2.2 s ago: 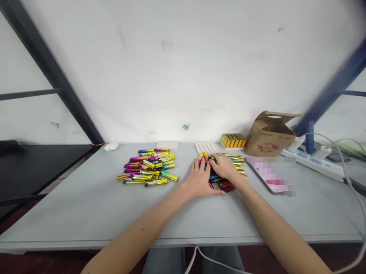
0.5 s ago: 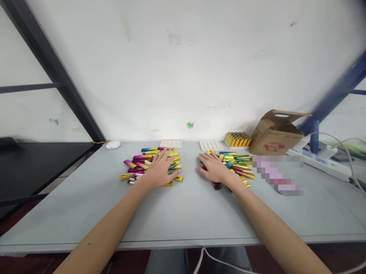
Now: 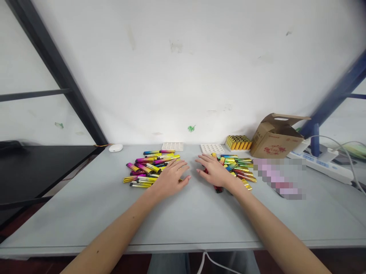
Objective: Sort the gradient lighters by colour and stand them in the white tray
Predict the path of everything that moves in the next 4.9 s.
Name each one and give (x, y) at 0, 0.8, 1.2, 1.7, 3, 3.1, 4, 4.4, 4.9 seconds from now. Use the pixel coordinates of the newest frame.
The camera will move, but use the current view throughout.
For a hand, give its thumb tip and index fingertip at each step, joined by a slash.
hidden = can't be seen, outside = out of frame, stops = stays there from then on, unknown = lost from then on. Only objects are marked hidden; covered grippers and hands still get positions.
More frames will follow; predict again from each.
white plastic lighter tray: (172, 146) (172, 146) (172, 146) (172, 146) (172, 146) (172, 146) (173, 146) (187, 148) (186, 163)
pile of magenta, blue and gold lighters: (151, 169) (151, 169) (151, 169) (147, 169) (144, 170) (142, 171) stops
left hand: (189, 177)/(191, 169) (188, 178)/(188, 169) (190, 182)/(187, 170) (183, 180)/(180, 172) (183, 174)/(179, 163) (181, 174)/(178, 164) (174, 170)/(176, 166) (176, 170)/(177, 162) (176, 167)/(175, 157)
right hand: (198, 171)/(195, 161) (198, 175)/(196, 168) (201, 170)/(197, 166) (202, 171)/(198, 166) (200, 172)/(199, 168) (200, 172)/(199, 168) (182, 161)/(177, 149) (190, 160)/(189, 154) (196, 171)/(193, 170)

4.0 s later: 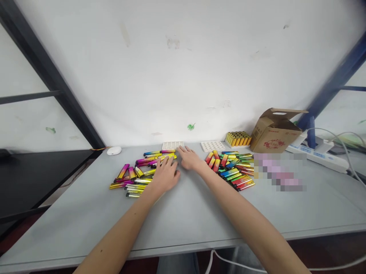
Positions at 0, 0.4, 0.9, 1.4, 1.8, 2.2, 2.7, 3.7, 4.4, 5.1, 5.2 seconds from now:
white plastic lighter tray: (173, 145) (188, 148) (189, 162) (193, 165) (193, 167) stops
left hand: (177, 170)/(178, 166) (178, 170)/(178, 162) (178, 167)/(177, 157) (185, 173)/(185, 165) (186, 175)/(184, 166) (187, 175)/(186, 163) (188, 177)/(187, 166) (187, 174)/(188, 167) (157, 157)/(157, 153) (145, 163)/(147, 157) (146, 160)/(147, 154)
right hand: (183, 160)/(177, 148) (192, 159)/(190, 153) (199, 170)/(196, 169) (200, 171)/(198, 159) (200, 174)/(198, 159) (198, 176)/(196, 159) (197, 179)/(195, 163) (199, 176)/(196, 163) stops

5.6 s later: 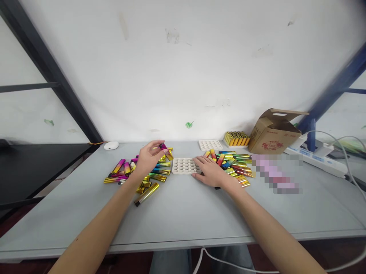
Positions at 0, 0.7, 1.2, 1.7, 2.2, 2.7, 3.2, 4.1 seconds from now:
magenta-gold gradient lighter: (166, 151) (169, 156) (171, 162) (172, 164) (172, 164) (172, 164) (170, 158) (172, 156)
left hand: (168, 150)/(164, 142) (169, 148)/(175, 152) (170, 149)/(174, 160) (172, 156)/(174, 161) (173, 157)/(174, 163) (171, 154)/(173, 164) (176, 154)/(175, 154) (175, 161)/(175, 160)

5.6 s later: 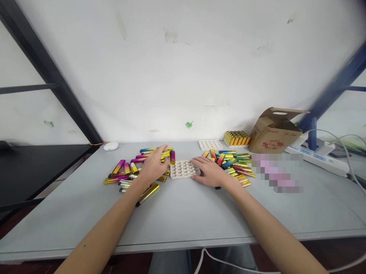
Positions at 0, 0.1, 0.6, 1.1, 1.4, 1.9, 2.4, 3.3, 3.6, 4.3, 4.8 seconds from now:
magenta-gold gradient lighter: hidden hidden (151, 155) (152, 148) (144, 151) (160, 154) (165, 158) (170, 164) (174, 165) (172, 164) (160, 148)
left hand: (166, 157)/(168, 146) (157, 155)/(161, 149) (152, 156)/(155, 153) (155, 145)/(151, 138) (145, 136)/(148, 140) (166, 147)/(170, 148) (162, 144)/(169, 160) (172, 156)/(172, 163) (176, 158)/(176, 167) (174, 151)/(179, 160) (163, 144)/(167, 144)

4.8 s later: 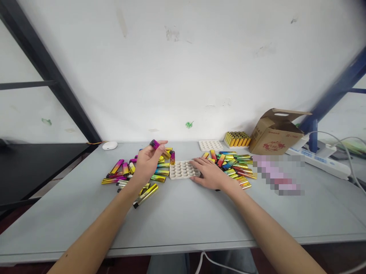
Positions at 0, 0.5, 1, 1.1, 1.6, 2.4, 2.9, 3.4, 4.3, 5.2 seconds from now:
magenta-gold gradient lighter: (160, 148) (174, 158) (176, 159) (176, 158) (176, 159) (179, 153) stops
left hand: (163, 144)/(167, 144) (180, 159)/(179, 156) (182, 161)/(180, 157) (180, 160)/(179, 151) (180, 161)/(175, 146) (179, 161)/(179, 147) (181, 165)/(178, 147) (162, 154)/(158, 146) (148, 153)/(146, 152) (146, 156)/(143, 156)
right hand: (193, 178)/(189, 164) (192, 179)/(187, 165) (192, 179)/(187, 165) (192, 180)/(187, 164) (192, 179)/(188, 164) (191, 174)/(190, 161) (190, 172)/(190, 161) (191, 171)/(189, 165) (191, 173)/(188, 165) (191, 174)/(188, 164)

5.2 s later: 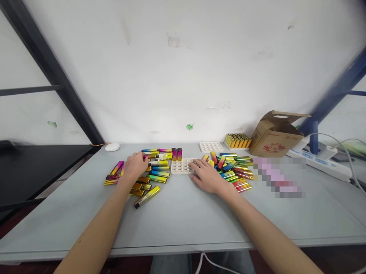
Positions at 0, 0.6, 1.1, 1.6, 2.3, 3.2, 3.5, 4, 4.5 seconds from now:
magenta-gold gradient lighter: (145, 158) (149, 154) (159, 151) (171, 162) (174, 166) (179, 166) (185, 171) (192, 151) (187, 155)
left hand: (147, 158)/(144, 158) (151, 152)/(147, 154) (162, 144)/(161, 147) (169, 150)/(172, 163) (175, 157)/(176, 164) (188, 168)/(194, 165) (195, 177)/(200, 172) (193, 181)/(196, 173) (193, 185)/(197, 172)
right hand: (192, 175)/(189, 166) (192, 175)/(189, 166) (191, 175)/(189, 166) (191, 175)/(189, 165) (192, 175)/(189, 166) (198, 157)/(192, 155) (187, 170)/(184, 170) (195, 151)/(195, 148) (189, 155)/(188, 150)

